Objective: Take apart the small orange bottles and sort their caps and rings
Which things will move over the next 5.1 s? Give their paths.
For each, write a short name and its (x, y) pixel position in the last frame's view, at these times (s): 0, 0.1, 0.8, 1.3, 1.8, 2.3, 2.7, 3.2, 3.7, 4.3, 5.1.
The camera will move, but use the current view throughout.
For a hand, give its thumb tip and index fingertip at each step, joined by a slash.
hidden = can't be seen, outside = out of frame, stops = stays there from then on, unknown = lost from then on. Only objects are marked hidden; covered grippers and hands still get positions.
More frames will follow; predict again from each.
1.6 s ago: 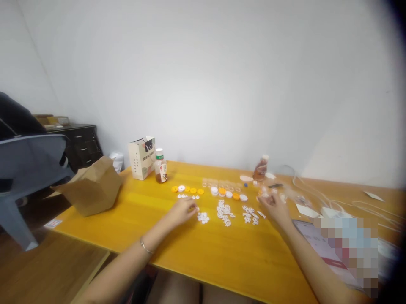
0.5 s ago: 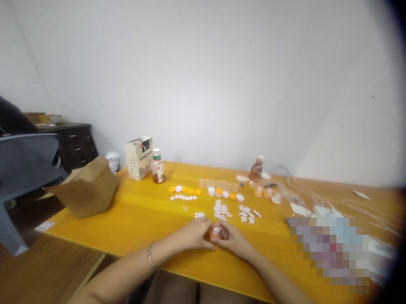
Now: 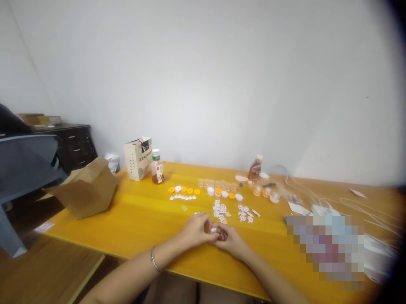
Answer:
clear plastic bottle cover: (214, 230) (215, 230) (214, 231) (214, 230) (208, 204) (196, 184) stops
small white plastic spindle: hidden hidden hidden hidden (213, 230) (213, 230) (213, 230) (214, 230) (216, 219) (214, 215) (215, 212)
left hand: (217, 234)/(211, 227) (218, 237)/(213, 224) (216, 235)/(224, 232) (213, 234)/(223, 233) (207, 202)/(206, 199) (196, 184)/(198, 179) (200, 180)/(200, 177) (214, 235)/(217, 235) (219, 224)/(221, 219) (216, 220)/(216, 213) (213, 215)/(216, 211)
right hand: (212, 240)/(212, 232) (213, 240)/(211, 233) (211, 239)/(211, 234) (210, 238)/(213, 236) (210, 239)/(211, 232) (211, 239)/(212, 233) (211, 238)/(212, 233) (212, 238)/(215, 236) (213, 237)/(214, 233) (219, 212)/(217, 215) (215, 209)/(211, 211)

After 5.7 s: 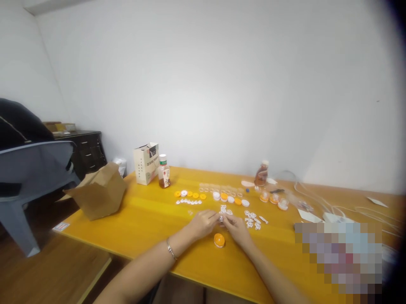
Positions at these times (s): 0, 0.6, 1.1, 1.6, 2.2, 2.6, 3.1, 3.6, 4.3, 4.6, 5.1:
small white plastic spindle: (221, 218) (220, 216) (220, 217) (220, 216) (214, 211) (215, 211) (218, 215) stops
left hand: (219, 220)/(220, 219) (218, 220)/(221, 215) (218, 220)/(220, 216) (219, 220)/(221, 217) (214, 213)/(216, 210) (214, 214)/(217, 210) (217, 218)/(221, 216) (216, 215)/(214, 218) (214, 216)/(213, 224) stops
right hand: (220, 215)/(216, 219) (222, 212)/(219, 213) (220, 214)/(220, 216) (222, 214)/(221, 216) (226, 212)/(225, 213) (227, 215)/(223, 213) (223, 216)/(219, 214) (221, 218)/(217, 216) stops

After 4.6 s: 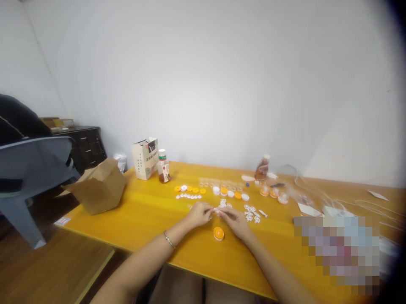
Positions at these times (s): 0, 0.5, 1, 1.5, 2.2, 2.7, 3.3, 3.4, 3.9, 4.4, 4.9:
small white plastic spindle: (216, 209) (217, 210) (218, 212) (218, 211) (218, 208) (213, 206) (215, 211) (216, 212) (242, 203) (256, 210) (255, 206)
left hand: (213, 210)/(212, 218) (214, 211)/(212, 218) (216, 211)/(215, 217) (215, 210)/(214, 217) (214, 207)/(214, 213) (211, 205)/(212, 209) (212, 209)/(213, 215) (213, 210)/(214, 216) (218, 216)/(217, 218) (221, 238)/(223, 228) (219, 243)/(221, 231)
right hand: (220, 212)/(216, 212) (220, 210)/(218, 212) (220, 210)/(218, 211) (220, 210)/(219, 212) (225, 207)/(226, 211) (223, 211)/(224, 211) (219, 214)/(217, 207) (218, 216)/(216, 211) (241, 202)/(244, 206) (256, 209)/(256, 210) (252, 204)/(254, 207)

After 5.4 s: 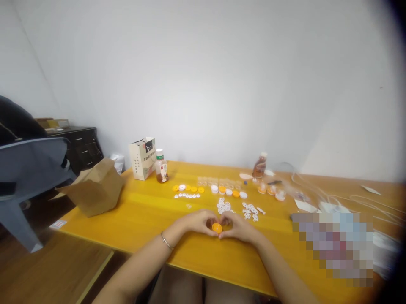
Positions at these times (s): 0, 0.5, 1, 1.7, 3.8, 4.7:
orange bottle cap: (217, 228) (216, 227) (224, 214) (230, 190) stops
left hand: (218, 238)/(220, 227) (217, 237)/(220, 221) (216, 239)/(221, 216) (216, 239)/(221, 219) (213, 230)/(211, 229) (208, 216)/(202, 218)
right hand: (220, 235)/(223, 225) (220, 232)/(220, 224) (226, 215)/(226, 211) (229, 189)/(232, 187) (218, 233)/(220, 228) (217, 233)/(220, 228)

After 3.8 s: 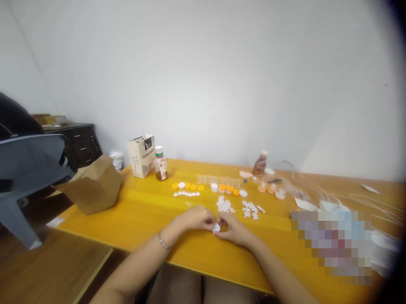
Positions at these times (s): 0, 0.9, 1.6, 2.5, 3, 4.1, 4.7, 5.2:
left hand: (212, 228)/(211, 227) (207, 215)/(201, 216) (217, 230)/(219, 230) (216, 229)/(218, 229) (217, 227)/(218, 227) (201, 212)/(199, 213) (212, 221)/(213, 222) (215, 227)/(215, 228)

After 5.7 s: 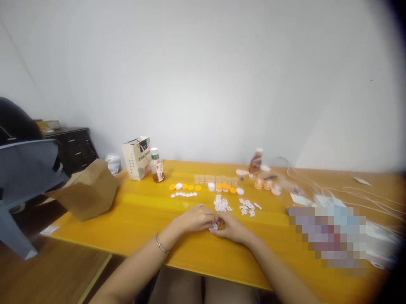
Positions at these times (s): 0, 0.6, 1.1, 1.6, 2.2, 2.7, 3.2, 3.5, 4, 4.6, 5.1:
left hand: (215, 227)/(214, 225) (213, 225)/(210, 225) (212, 224)/(210, 226) (213, 224)/(209, 225) (214, 225)/(213, 225) (214, 226)/(212, 225) (216, 227)/(212, 226) (202, 208)/(200, 209) (184, 204)/(182, 206) (195, 204)/(195, 207) (212, 226)/(213, 226)

